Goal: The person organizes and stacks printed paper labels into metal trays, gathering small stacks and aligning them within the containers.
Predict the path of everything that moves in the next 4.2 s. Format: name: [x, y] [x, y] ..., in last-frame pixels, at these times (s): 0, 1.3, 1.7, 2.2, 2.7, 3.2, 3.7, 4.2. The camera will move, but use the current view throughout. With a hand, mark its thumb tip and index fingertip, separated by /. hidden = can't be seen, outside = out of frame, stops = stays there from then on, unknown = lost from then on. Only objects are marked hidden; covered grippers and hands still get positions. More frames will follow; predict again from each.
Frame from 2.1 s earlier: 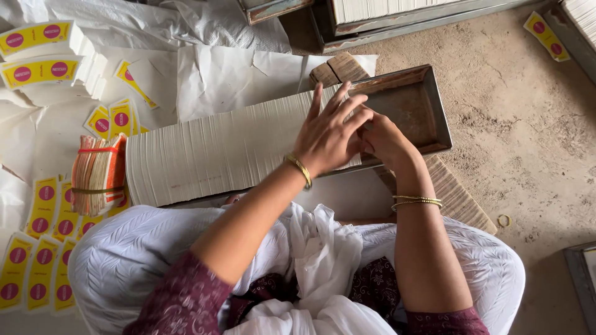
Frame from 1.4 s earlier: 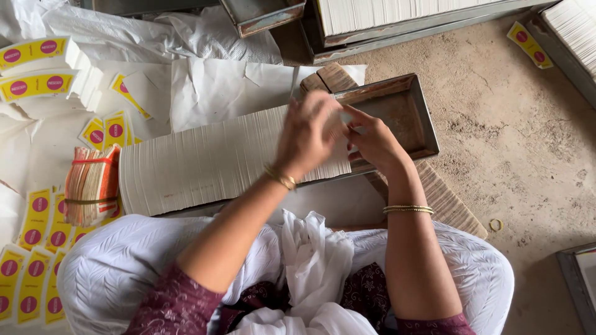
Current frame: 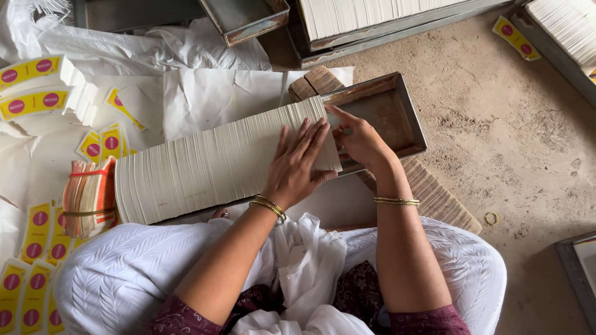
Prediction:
small stack of yellow printed paper labels: [41, 109] [41, 109] [41, 109] [41, 109] [72, 115] [70, 126] [34, 137] outside
left hand: [336, 177]/[325, 124] [323, 169]/[310, 127] [153, 228]/[134, 201] [55, 176]/[26, 160] [42, 133]/[68, 130] [16, 119]/[54, 124] [21, 141]/outside outside
right hand: [333, 137]/[327, 106] [334, 143]/[322, 113] [319, 117]/[315, 106] [82, 132]/[96, 81] [69, 125]/[96, 98] [73, 133]/[90, 133] [46, 151]/[60, 133] outside/[44, 273]

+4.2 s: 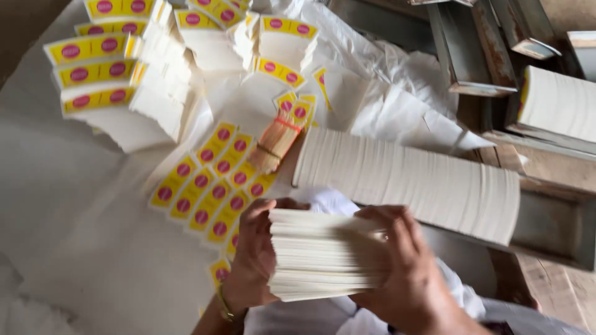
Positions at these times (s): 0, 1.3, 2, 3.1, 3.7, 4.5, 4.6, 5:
small stack of yellow printed paper labels: [328, 254] [294, 250] [302, 252] [298, 233] [309, 235] [291, 219] [303, 208] [471, 203]
left hand: [304, 298]/[273, 200] [178, 234]/[221, 197] [321, 294]/[320, 225] [191, 246]/[230, 181] [327, 247]/[296, 193] [261, 232]/[260, 220] [295, 261]/[295, 258] [365, 278]/[362, 280]
right hand: [339, 283]/[365, 210] [285, 281]/[299, 216] [305, 266]/[309, 217] [306, 259]/[321, 201] [315, 265]/[324, 197] [301, 247]/[310, 187] [314, 251]/[330, 186] [446, 248]/[465, 193]

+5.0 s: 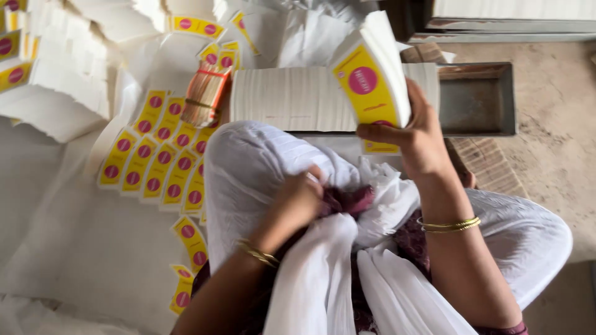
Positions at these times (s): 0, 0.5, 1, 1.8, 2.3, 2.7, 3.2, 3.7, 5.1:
small stack of yellow printed paper labels: [374, 86] [376, 111] [237, 164] [250, 157] [230, 163] [238, 165] [235, 168] [252, 162] [246, 163]
left hand: [317, 197]/[316, 200] [241, 152]/[225, 125] [240, 192]/[223, 114] [253, 194]/[239, 125] [243, 208]/[194, 134] [145, 202]/[146, 150] [160, 212]/[168, 160] [255, 203]/[239, 123] [250, 180]/[242, 132]
right hand: [361, 137]/[376, 83] [362, 158]/[388, 101] [258, 189]/[228, 122] [517, 226]/[533, 200] [244, 199]/[240, 115] [253, 196]/[244, 124] [234, 200]/[239, 129] [261, 195]/[257, 122] [242, 208]/[242, 112]

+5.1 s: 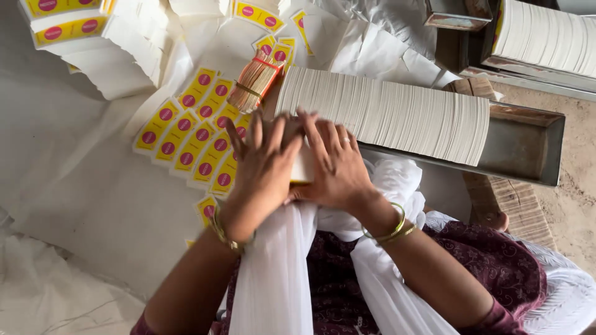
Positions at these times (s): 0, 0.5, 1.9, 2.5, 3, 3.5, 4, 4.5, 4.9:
small stack of yellow printed paper labels: [298, 158] [282, 151] [281, 156] [286, 153] [290, 161] [308, 161] [309, 163] [299, 161] [282, 157]
left hand: [295, 175]/[299, 127] [250, 166]/[255, 121] [298, 200]/[257, 129] [190, 158]/[229, 104] [297, 191]/[257, 105] [295, 193]/[295, 120] [299, 180]/[302, 124] [293, 182]/[291, 113] [214, 177]/[239, 131]
right hand: [284, 202]/[307, 109] [283, 188]/[310, 116] [276, 191]/[290, 124] [281, 185]/[297, 120] [275, 189]/[296, 124] [372, 141]/[356, 100] [370, 110]/[336, 76] [299, 199]/[308, 116] [290, 186]/[301, 127]

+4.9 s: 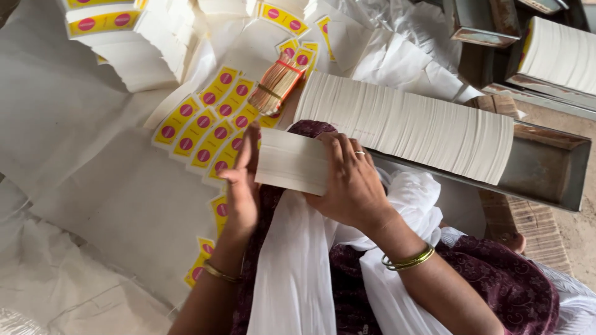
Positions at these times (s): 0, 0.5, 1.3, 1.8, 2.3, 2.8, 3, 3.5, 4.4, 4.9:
small stack of yellow printed paper labels: [300, 163] [303, 170] [300, 162] [294, 178] [295, 176] [323, 163] [427, 119] [529, 152] [497, 156] [507, 157]
left hand: [233, 177]/[258, 134] [245, 162]/[255, 119] [304, 198]/[303, 119] [277, 194]/[281, 143] [279, 201]/[284, 139] [301, 179]/[319, 127] [373, 130]/[458, 90] [453, 137]/[495, 103] [503, 188]/[509, 137] [495, 188]/[512, 141]
right hand: [305, 192]/[321, 135] [297, 199]/[316, 136] [298, 191]/[319, 133] [290, 210]/[302, 135] [295, 206]/[306, 142] [335, 204]/[347, 138] [420, 172]/[472, 121] [508, 165]/[550, 176] [518, 150]/[536, 143] [525, 157]/[543, 137]

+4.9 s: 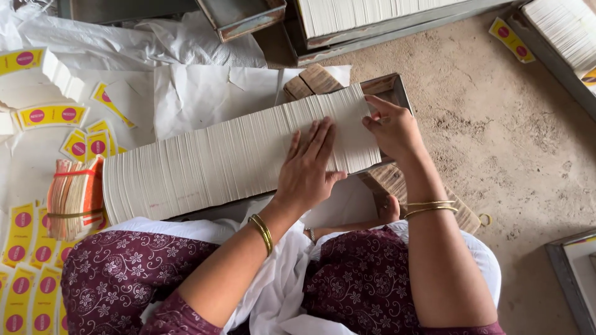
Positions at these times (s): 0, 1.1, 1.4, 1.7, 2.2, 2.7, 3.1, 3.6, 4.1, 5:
left hand: [347, 178]/[331, 126] [357, 166]/[347, 111] [361, 167]/[348, 112] [370, 166]/[357, 111] [360, 137]/[340, 86] [338, 196]/[322, 151] [341, 193]/[321, 140] [330, 130]/[311, 116] [304, 144]/[276, 113] [323, 170]/[301, 119]
right hand: [364, 124]/[368, 96] [369, 128]/[366, 105] [368, 126]/[366, 104] [365, 126]/[360, 108] [364, 137]/[361, 114] [361, 138]/[360, 112] [364, 137]/[361, 112] [364, 136]/[360, 109] [364, 134]/[361, 108] [369, 138]/[362, 105]

